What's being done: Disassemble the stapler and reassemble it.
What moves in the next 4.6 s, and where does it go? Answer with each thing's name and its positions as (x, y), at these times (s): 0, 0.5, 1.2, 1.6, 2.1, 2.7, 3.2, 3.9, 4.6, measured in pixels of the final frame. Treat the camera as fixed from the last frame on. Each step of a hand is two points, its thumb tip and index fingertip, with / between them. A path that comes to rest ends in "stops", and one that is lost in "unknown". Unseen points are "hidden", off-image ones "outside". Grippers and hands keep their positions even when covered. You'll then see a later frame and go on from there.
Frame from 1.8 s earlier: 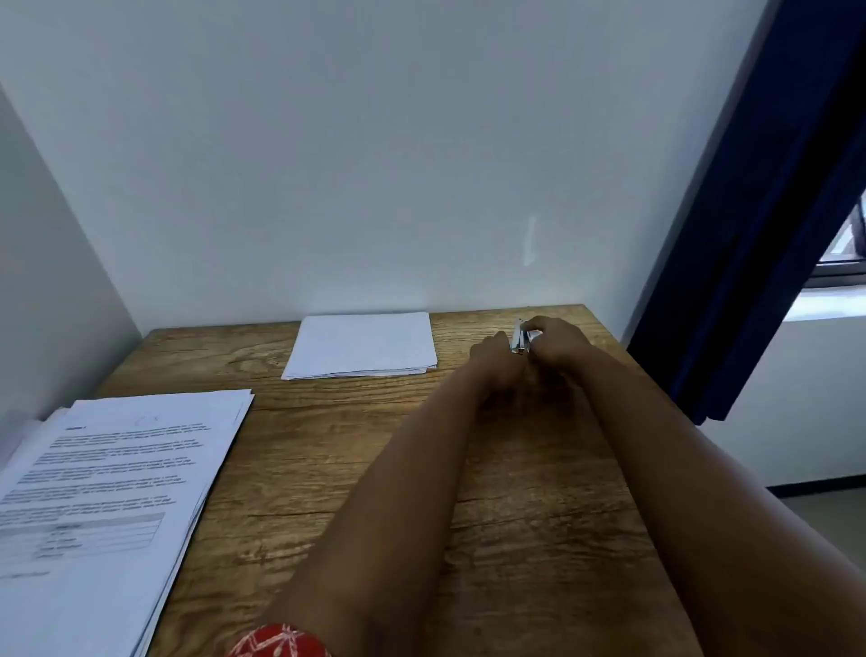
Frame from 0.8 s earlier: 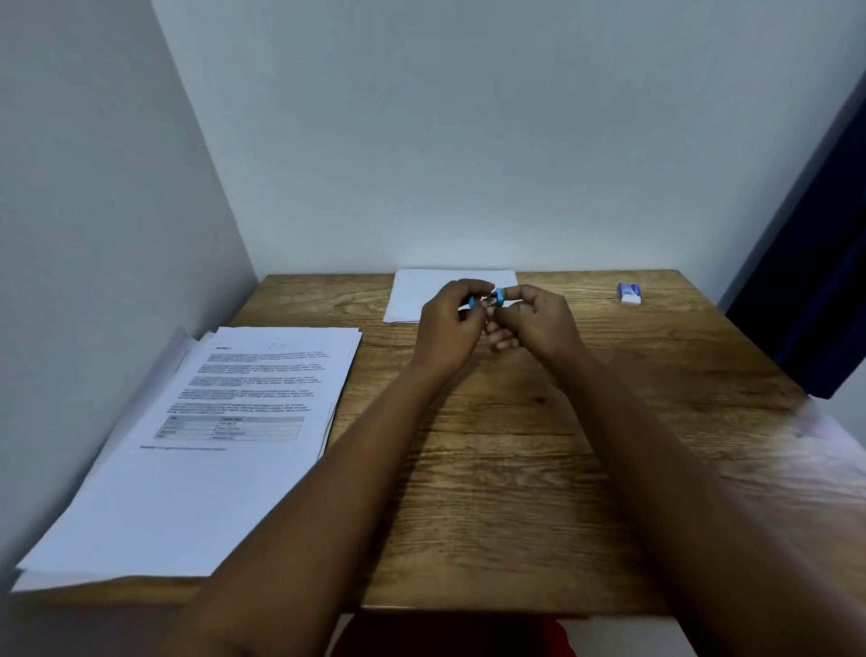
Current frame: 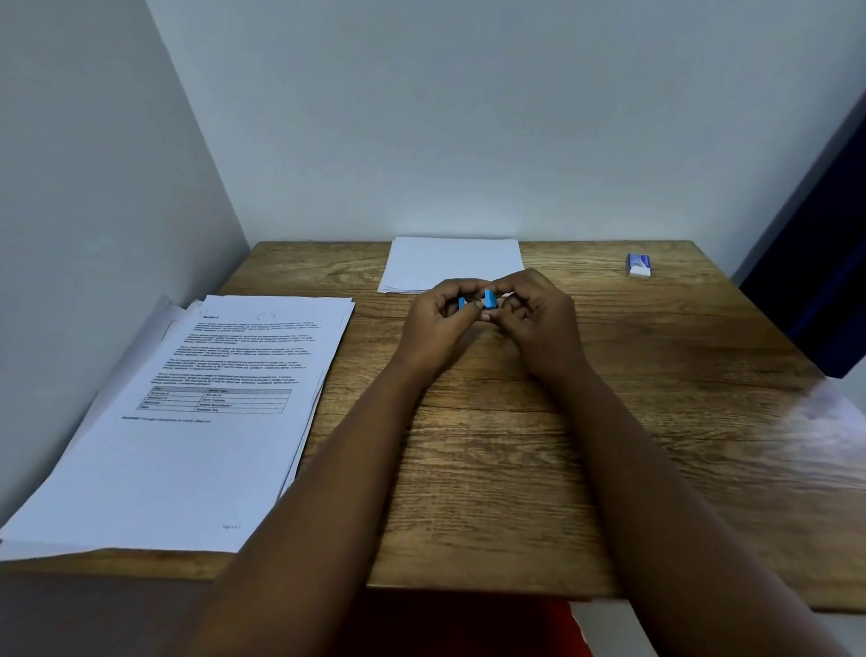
metal stapler with blue tips: (478, 302) (471, 302) (483, 289) (485, 292) (468, 317) (450, 360) (445, 369) (447, 372) (450, 375)
left hand: (473, 308)/(480, 289) (472, 305)/(485, 286) (481, 300)/(479, 267) (484, 302)/(483, 277) (448, 289)/(429, 246) (480, 309)/(482, 307) (483, 316)/(479, 330) (479, 318)/(480, 329) (489, 327)/(478, 334)
right hand: (484, 314)/(487, 295) (492, 308)/(481, 292) (496, 292)/(495, 274) (492, 297)/(494, 285) (506, 301)/(513, 296) (507, 283)/(498, 285) (485, 307)/(484, 315) (491, 313)/(484, 314) (495, 312)/(495, 317)

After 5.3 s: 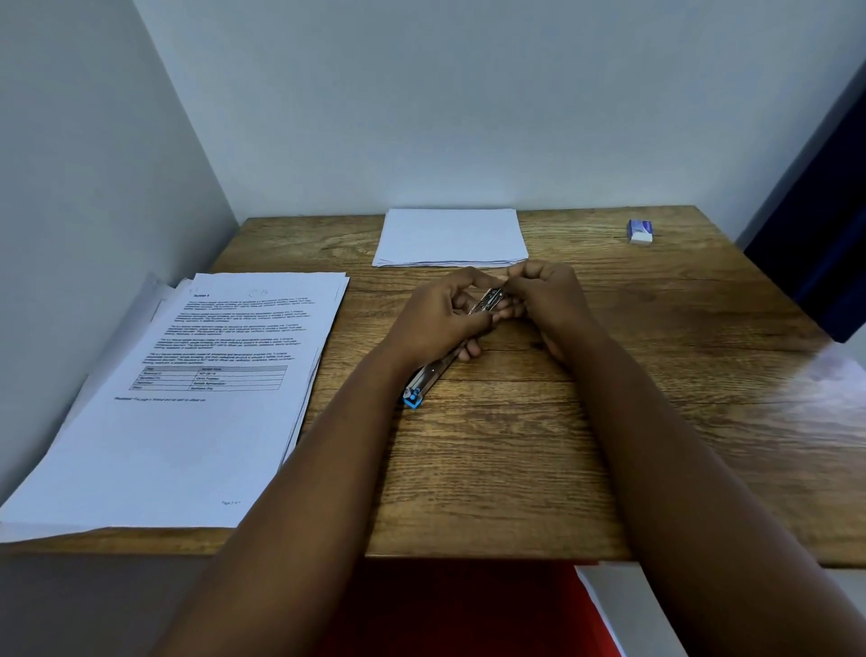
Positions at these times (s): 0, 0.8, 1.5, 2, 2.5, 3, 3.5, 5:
metal stapler with blue tips: (452, 345) (454, 346) (457, 336) (462, 334) (463, 321) stops
left hand: (493, 317)/(499, 287) (482, 289)/(470, 295) (477, 288)/(491, 299) (482, 309)/(487, 294) (480, 292)/(487, 284) (479, 292)/(481, 289) stops
right hand: (504, 285)/(502, 284) (498, 278)/(496, 285) (498, 272)/(496, 278) (501, 267)/(494, 258) (504, 259)/(491, 245) (526, 267)/(507, 252) (520, 271)/(495, 268) (517, 279)/(496, 269)

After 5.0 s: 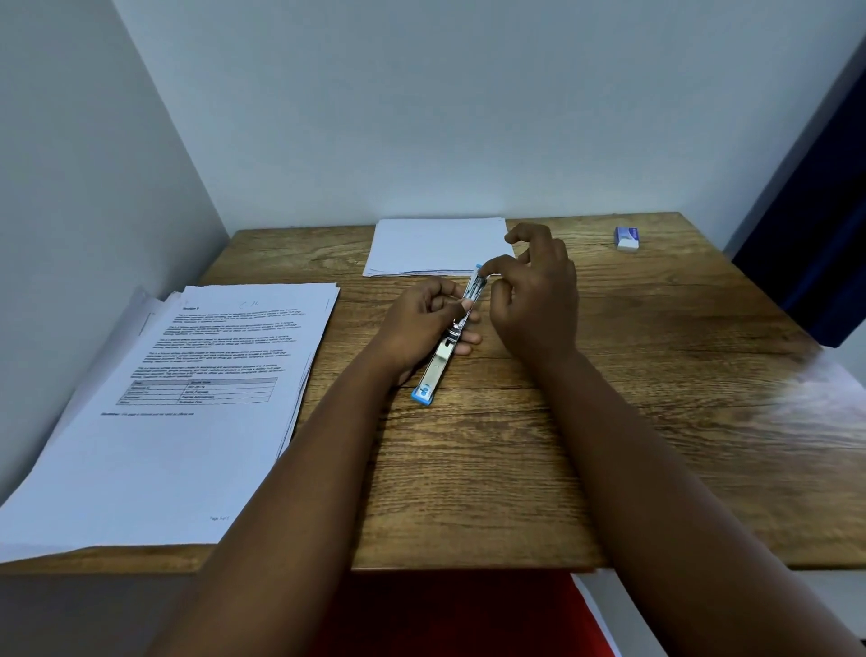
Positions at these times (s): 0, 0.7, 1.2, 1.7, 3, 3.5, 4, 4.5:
metal stapler with blue tips: (453, 333) (455, 315) (454, 322) (453, 321) (471, 303) (472, 302) (454, 331) (450, 316)
left hand: (469, 302)/(467, 300) (459, 294)/(460, 279) (464, 290)/(462, 285) (463, 293)/(462, 286) (471, 302)/(475, 293) (471, 301)/(476, 293) (466, 292)/(468, 295) (465, 281)/(463, 276)
right hand: (506, 288)/(485, 278) (503, 266)/(503, 237) (499, 269)/(492, 235) (515, 290)/(480, 247) (492, 271)/(492, 266) (492, 271)/(491, 266) (486, 277)/(482, 281) (496, 269)/(468, 280)

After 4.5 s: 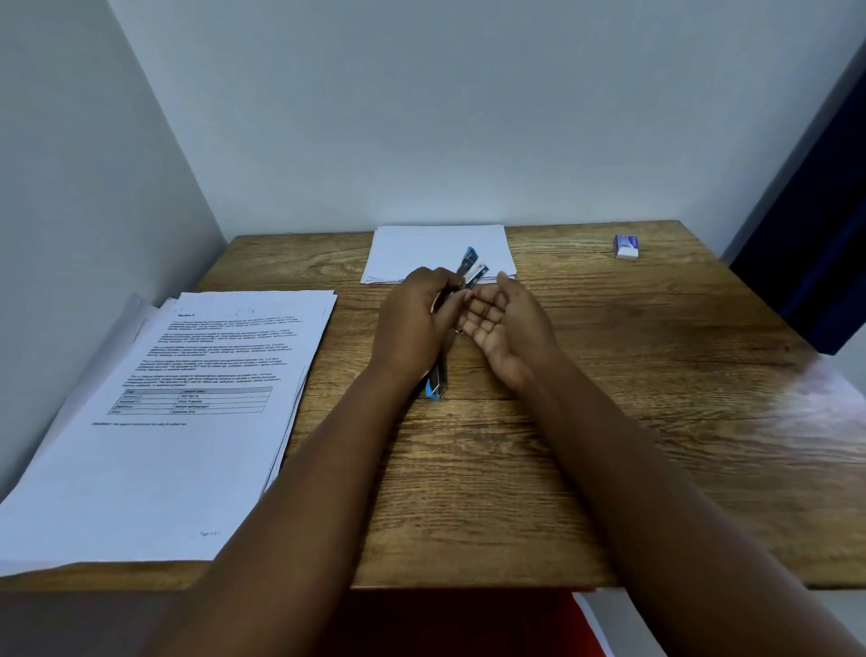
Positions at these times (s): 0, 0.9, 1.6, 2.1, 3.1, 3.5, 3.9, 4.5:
metal stapler with blue tips: (448, 325) (435, 323) (431, 330) (431, 328) (428, 328) (429, 333) (429, 342) (430, 331)
left hand: (464, 290)/(462, 284) (452, 288)/(466, 291) (446, 269)/(473, 296) (439, 288)/(469, 291) (439, 270)/(466, 288) (435, 277)/(464, 301) (445, 284)/(469, 314) (436, 285)/(464, 287)
right hand: (495, 278)/(467, 289) (481, 278)/(471, 283) (479, 274)/(465, 291) (480, 278)/(466, 289) (464, 288)/(468, 286) (461, 296)/(460, 294) (457, 301)/(464, 302) (478, 280)/(476, 288)

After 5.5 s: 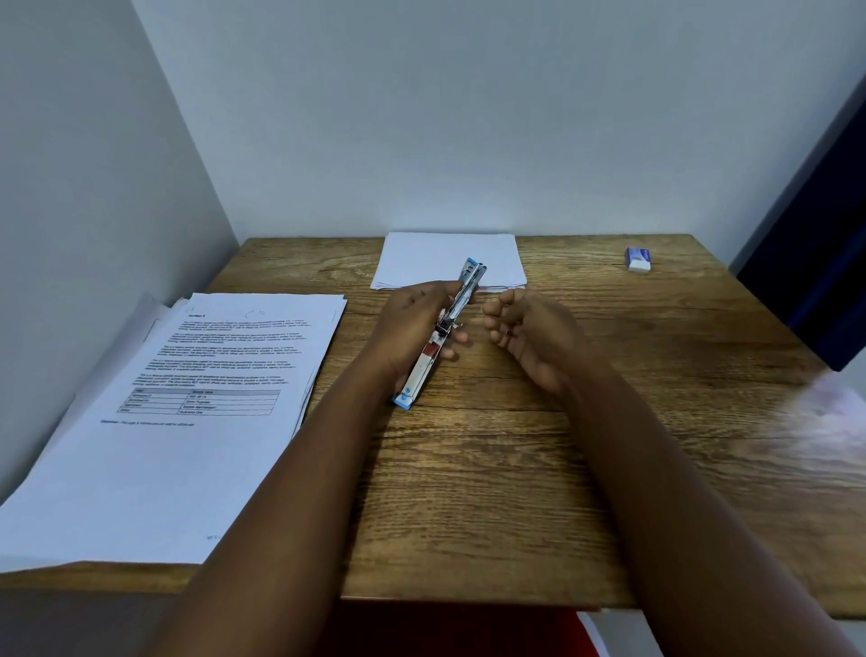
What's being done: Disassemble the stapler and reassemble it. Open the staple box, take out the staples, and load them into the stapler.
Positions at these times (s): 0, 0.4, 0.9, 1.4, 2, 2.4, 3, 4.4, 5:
metal stapler with blue tips: (441, 333) (451, 318) (485, 301) (439, 334) (464, 322) (489, 366) (507, 388) (452, 385) (452, 385)
small blue and white staple box: (639, 259) (639, 259) (639, 259) (639, 259) (639, 259) (639, 259) (639, 259) (646, 252) (618, 261)
left hand: (443, 297)/(470, 294) (448, 293)/(471, 279) (479, 312)/(493, 281) (449, 288)/(474, 290) (483, 336)/(467, 306) (503, 380)/(495, 362) (517, 396)/(503, 379) (628, 272)/(635, 271) (616, 280)/(603, 252)
right hand: (501, 318)/(498, 299) (475, 306)/(461, 302) (493, 303)/(473, 295) (487, 295)/(474, 300) (508, 281)/(496, 298) (545, 289)/(531, 291) (537, 293)/(528, 292) (650, 263)/(649, 272) (625, 253)/(638, 260)

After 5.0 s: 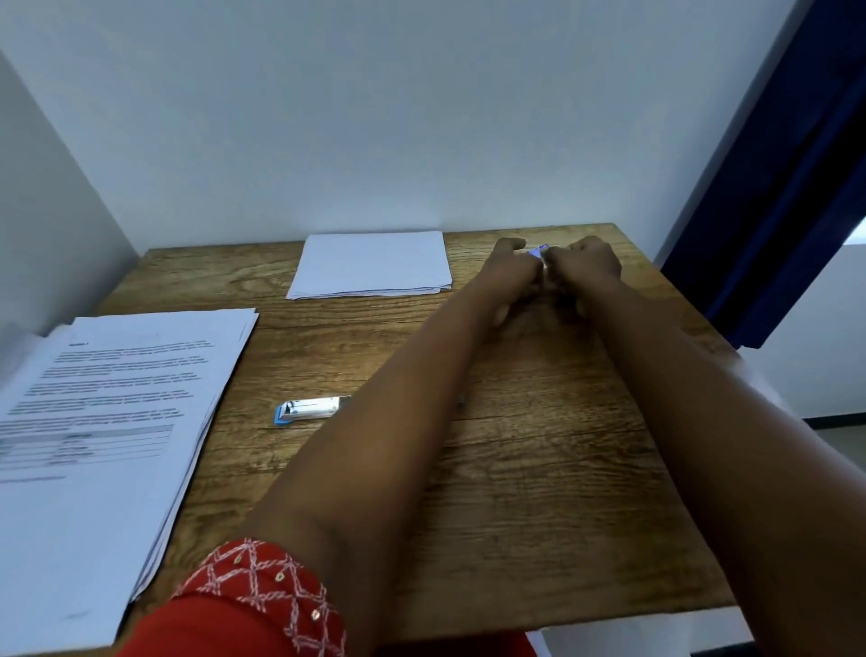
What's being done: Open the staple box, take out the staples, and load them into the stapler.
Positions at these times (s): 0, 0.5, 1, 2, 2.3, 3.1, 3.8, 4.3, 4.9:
small blue and white staple box: (537, 256) (439, 291) (380, 344) (364, 354) stops
left hand: (538, 276)/(526, 247) (434, 313)/(410, 267) (390, 360)/(389, 330) (369, 366)/(370, 336) stops
right hand: (546, 247)/(560, 253) (455, 283)/(455, 289) (412, 329)/(415, 332) (408, 337)/(375, 325) (409, 327)/(385, 320) (416, 343)/(399, 343) (409, 350)/(407, 347) (416, 343)/(418, 342) (433, 333)/(408, 333)

